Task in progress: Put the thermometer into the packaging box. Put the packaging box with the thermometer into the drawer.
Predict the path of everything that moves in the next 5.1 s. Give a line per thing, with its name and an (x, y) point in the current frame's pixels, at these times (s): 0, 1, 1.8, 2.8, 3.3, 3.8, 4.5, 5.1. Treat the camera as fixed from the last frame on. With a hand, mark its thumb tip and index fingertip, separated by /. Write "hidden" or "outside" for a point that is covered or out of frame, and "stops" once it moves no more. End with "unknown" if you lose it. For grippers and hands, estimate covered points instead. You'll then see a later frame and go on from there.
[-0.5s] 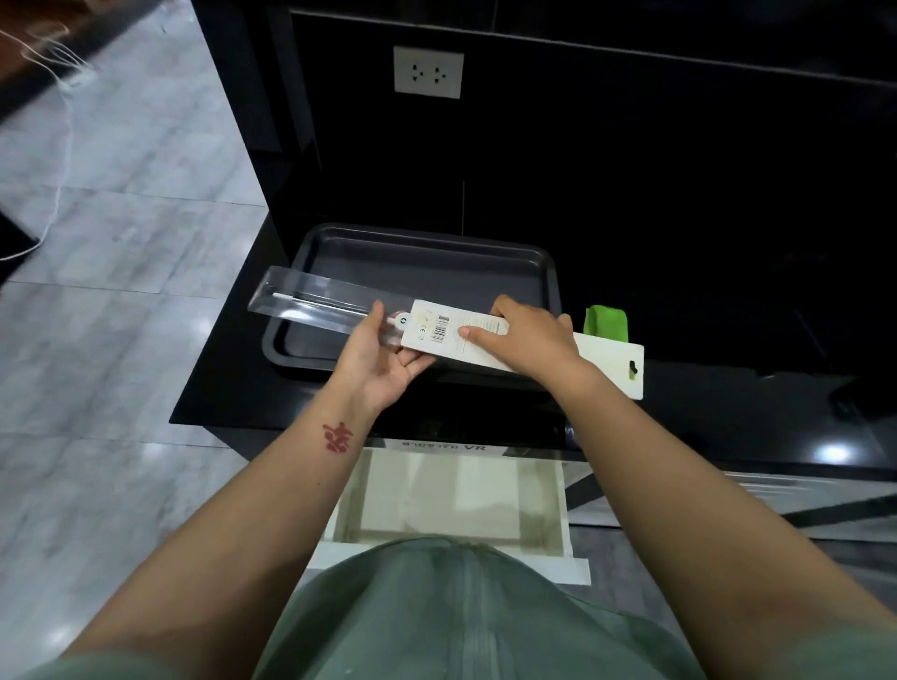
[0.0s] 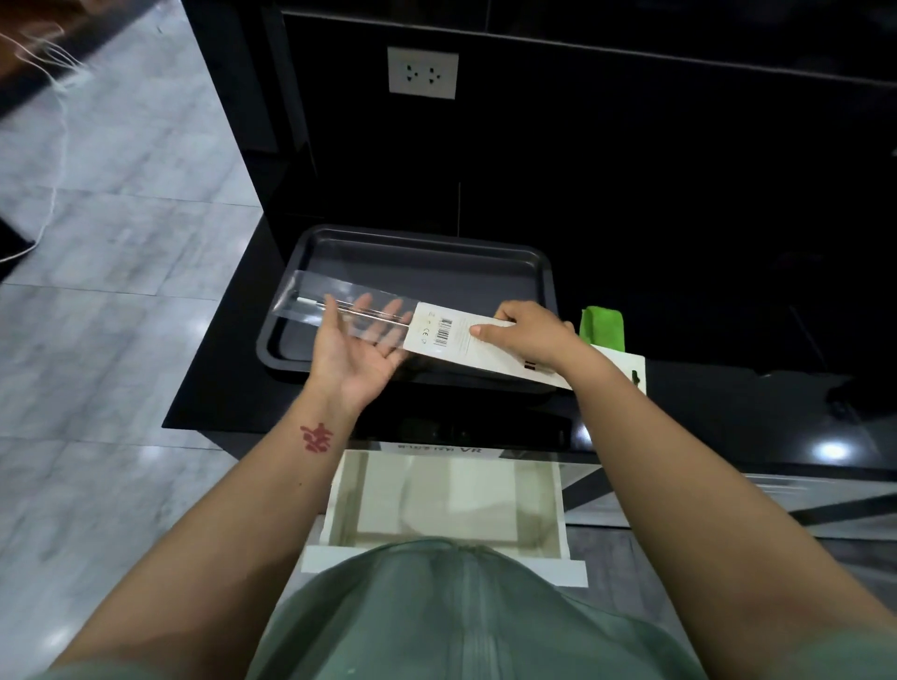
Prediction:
white and clear thermometer package: (455, 335) (435, 319) (436, 315) (421, 317) (425, 312) (431, 334) (440, 465) (436, 558)
digital probe thermometer: (392, 322) (356, 314) hidden hidden (438, 306) (447, 332) (452, 435) (458, 530)
left hand: (338, 293)/(380, 297) (281, 307)/(344, 295) (321, 287)/(384, 282) (368, 295)/(384, 298) (393, 295)/(411, 295) (393, 320)/(408, 309) (370, 425)/(284, 417) (418, 542)/(400, 485)
right hand: (472, 323)/(501, 335) (497, 288)/(531, 273) (512, 297)/(531, 306) (474, 340)/(484, 328) (507, 338)/(500, 318) (477, 377)/(485, 315) (495, 463)/(490, 396) (494, 555)/(496, 482)

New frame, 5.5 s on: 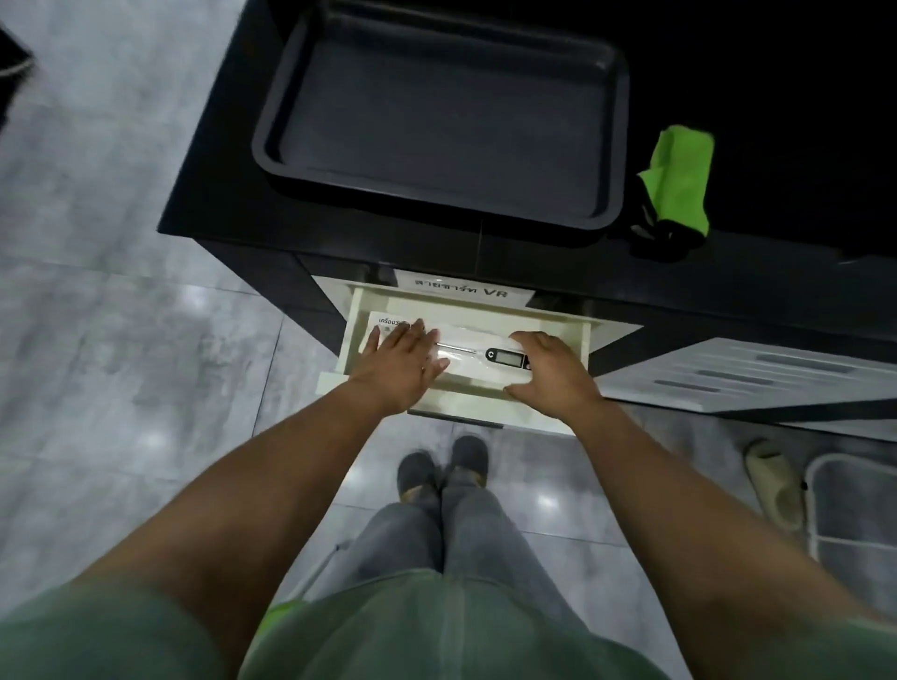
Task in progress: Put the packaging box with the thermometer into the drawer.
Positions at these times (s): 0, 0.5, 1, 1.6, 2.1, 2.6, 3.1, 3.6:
white drawer: (462, 367) (462, 367) (462, 367) (462, 367) (461, 361) (460, 346) (476, 314) (470, 312)
left hand: (440, 357)/(433, 325) (439, 350)/(432, 338) (440, 355)/(427, 334) (413, 365)/(378, 342) (381, 375)/(382, 393) (389, 343)/(408, 326) (394, 280)/(415, 286) (377, 284)/(389, 298)
right hand: (506, 388)/(514, 333) (494, 376)/(496, 330) (490, 371)/(499, 325) (510, 373)/(520, 330) (568, 304)/(598, 255) (564, 311)/(600, 259) (560, 314)/(598, 261) (556, 318)/(598, 260)

